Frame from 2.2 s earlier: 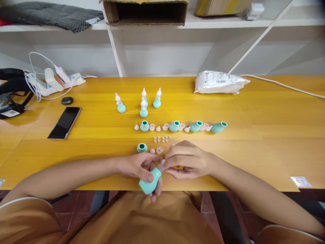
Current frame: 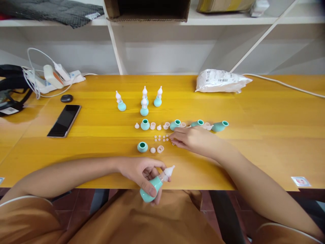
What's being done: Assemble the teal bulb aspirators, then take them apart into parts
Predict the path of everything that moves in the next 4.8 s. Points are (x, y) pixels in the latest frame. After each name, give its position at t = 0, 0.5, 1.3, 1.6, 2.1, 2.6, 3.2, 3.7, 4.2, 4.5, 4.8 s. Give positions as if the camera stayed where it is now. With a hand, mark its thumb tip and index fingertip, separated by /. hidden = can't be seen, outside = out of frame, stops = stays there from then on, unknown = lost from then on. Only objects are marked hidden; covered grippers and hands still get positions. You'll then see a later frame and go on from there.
teal aspirator bulb: (150, 190) (150, 190) (150, 190) (150, 190) (152, 188) (153, 180) (149, 179) (147, 175) (147, 175) (150, 169) (149, 171)
white aspirator nozzle: (169, 171) (169, 172) (169, 172) (169, 172) (169, 168) (174, 175) (170, 177) (171, 165) (168, 162) (169, 164) (166, 167)
clear plastic collar: (163, 178) (163, 178) (163, 178) (163, 177) (164, 174) (167, 177) (160, 176) (157, 171) (158, 169) (160, 164) (159, 163)
left hand: (157, 199)/(167, 182) (157, 199)/(167, 183) (158, 198)/(167, 183) (158, 200)/(167, 183) (156, 197)/(168, 181) (160, 186)/(168, 184) (154, 195)/(157, 190) (160, 192)/(159, 191) (161, 192)/(163, 189) (165, 187)/(165, 174) (166, 173)/(164, 177)

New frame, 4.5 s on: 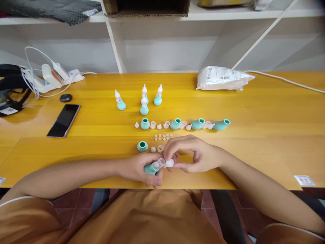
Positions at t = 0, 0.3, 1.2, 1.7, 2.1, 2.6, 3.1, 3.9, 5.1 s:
white aspirator nozzle: (170, 163) (167, 167) (166, 169) (166, 169) (166, 170) (166, 173) (167, 171) (173, 154) (170, 149)
clear plastic collar: (160, 163) (159, 162) (159, 161) (159, 161) (160, 162) (160, 165) (160, 164) (161, 164) (166, 168)
left hand: (165, 187)/(166, 173) (166, 173)/(164, 177) (167, 171)/(164, 179) (167, 172)/(164, 180) (167, 173)/(162, 181) (167, 176)/(161, 183) (168, 174)/(163, 182) (164, 174)/(158, 179) (168, 176)/(166, 171)
right hand: (173, 168)/(168, 164) (172, 174)/(166, 168) (172, 173)/(171, 171) (172, 173)/(169, 170) (175, 165)/(176, 167) (180, 133)/(183, 136) (177, 136)/(179, 139) (174, 156)/(166, 157) (173, 183)/(162, 170)

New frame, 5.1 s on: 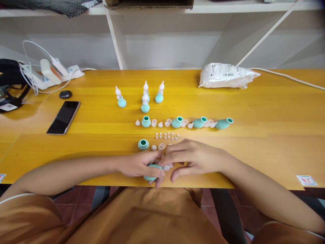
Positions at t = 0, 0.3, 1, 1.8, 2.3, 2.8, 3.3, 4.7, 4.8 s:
teal aspirator bulb: (152, 172) (155, 174) (159, 182) (156, 181) (157, 174) (193, 162) (195, 149) (188, 146) (188, 146)
clear plastic collar: (167, 167) (166, 169) (171, 170) (181, 143) (180, 143) stops
left hand: (169, 174)/(167, 169) (170, 182)/(166, 171) (165, 195)/(164, 193) (164, 206)/(160, 188) (166, 204)/(161, 185) (163, 196)/(166, 182) (165, 190)/(162, 189) (122, 100)/(118, 93) (124, 103)/(121, 95)
right hand: (174, 182)/(162, 168) (169, 176)/(162, 171) (170, 172)/(165, 172) (181, 148)/(180, 148) (174, 178)/(166, 164) (197, 170)/(200, 162) (202, 152)/(214, 148) (203, 175)/(210, 163) (202, 178)/(208, 166)

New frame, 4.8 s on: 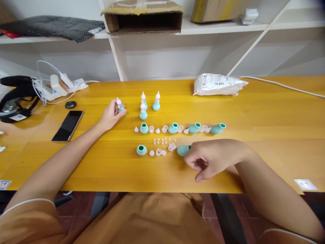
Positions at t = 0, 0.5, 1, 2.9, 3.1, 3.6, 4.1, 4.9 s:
teal aspirator bulb: (122, 110) (120, 108) (145, 164) (154, 181) (154, 180) (154, 179) (143, 178) (144, 167)
white aspirator nozzle: (118, 102) (117, 98) (164, 149) (170, 171) (169, 164) (169, 168) (165, 170) (157, 174)
clear plastic collar: (120, 106) (118, 102) (157, 155) (164, 175) (163, 169) (163, 173) (152, 182) (154, 165)
left hand: (125, 111)/(121, 104) (125, 110)/(123, 108) (155, 169)/(156, 161) (164, 191)/(167, 185) (165, 182)/(167, 181) (159, 185)/(161, 182) (163, 188)/(163, 179) (165, 188)/(151, 164)
right hand: (198, 183)/(204, 171) (213, 202)/(209, 178) (179, 167)/(169, 150) (183, 138)/(183, 141) (186, 132)/(184, 133) (172, 167)/(176, 177) (161, 174)/(161, 181) (168, 175)/(156, 172)

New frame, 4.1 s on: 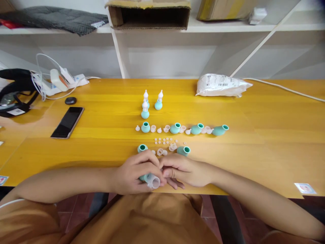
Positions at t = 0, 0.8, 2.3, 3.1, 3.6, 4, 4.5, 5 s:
teal aspirator bulb: (144, 178) (145, 167) (151, 175) (152, 175) (153, 174) (152, 182) (154, 183) (156, 176)
white aspirator nozzle: (167, 171) (159, 174) (164, 181) (165, 181) hidden hidden hidden hidden
clear plastic collar: (154, 182) (156, 165) (161, 176) (162, 176) (163, 179) stops
left hand: (165, 188)/(166, 180) (167, 188)/(153, 163) (170, 194)/(159, 175) (170, 194)/(161, 175) (171, 194)/(163, 172) (170, 199)/(160, 182) (169, 207)/(160, 185) (171, 190)/(161, 178)
right hand: (163, 174)/(162, 181) (170, 175)/(158, 172) (196, 134)/(193, 137) (189, 134)/(187, 137) (168, 187)/(159, 177) (165, 188)/(160, 185) (165, 192)/(158, 188) (169, 185)/(163, 180)

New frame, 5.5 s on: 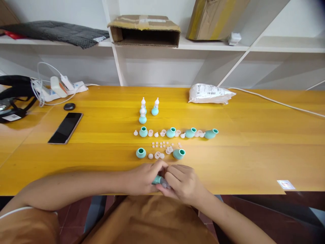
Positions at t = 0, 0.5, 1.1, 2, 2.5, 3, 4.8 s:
teal aspirator bulb: (157, 180) (157, 181) (158, 181) (156, 179) (156, 178) (156, 181) (232, 164)
white aspirator nozzle: hidden hidden hidden (166, 183) (167, 182) hidden (198, 155)
clear plastic collar: (165, 184) (166, 183) (179, 169) (194, 154) (191, 154) stops
left hand: (170, 192)/(167, 174) (170, 191)/(167, 175) (170, 186)/(158, 182) (170, 191)/(167, 184) (170, 191)/(168, 182) (170, 198)/(165, 186) (150, 181)/(156, 173)
right hand: (157, 184)/(167, 185) (160, 183)/(169, 190) (162, 178)/(170, 190) (191, 153)/(200, 160) (203, 158)/(208, 163) (172, 191)/(164, 187) (232, 171)/(230, 160)

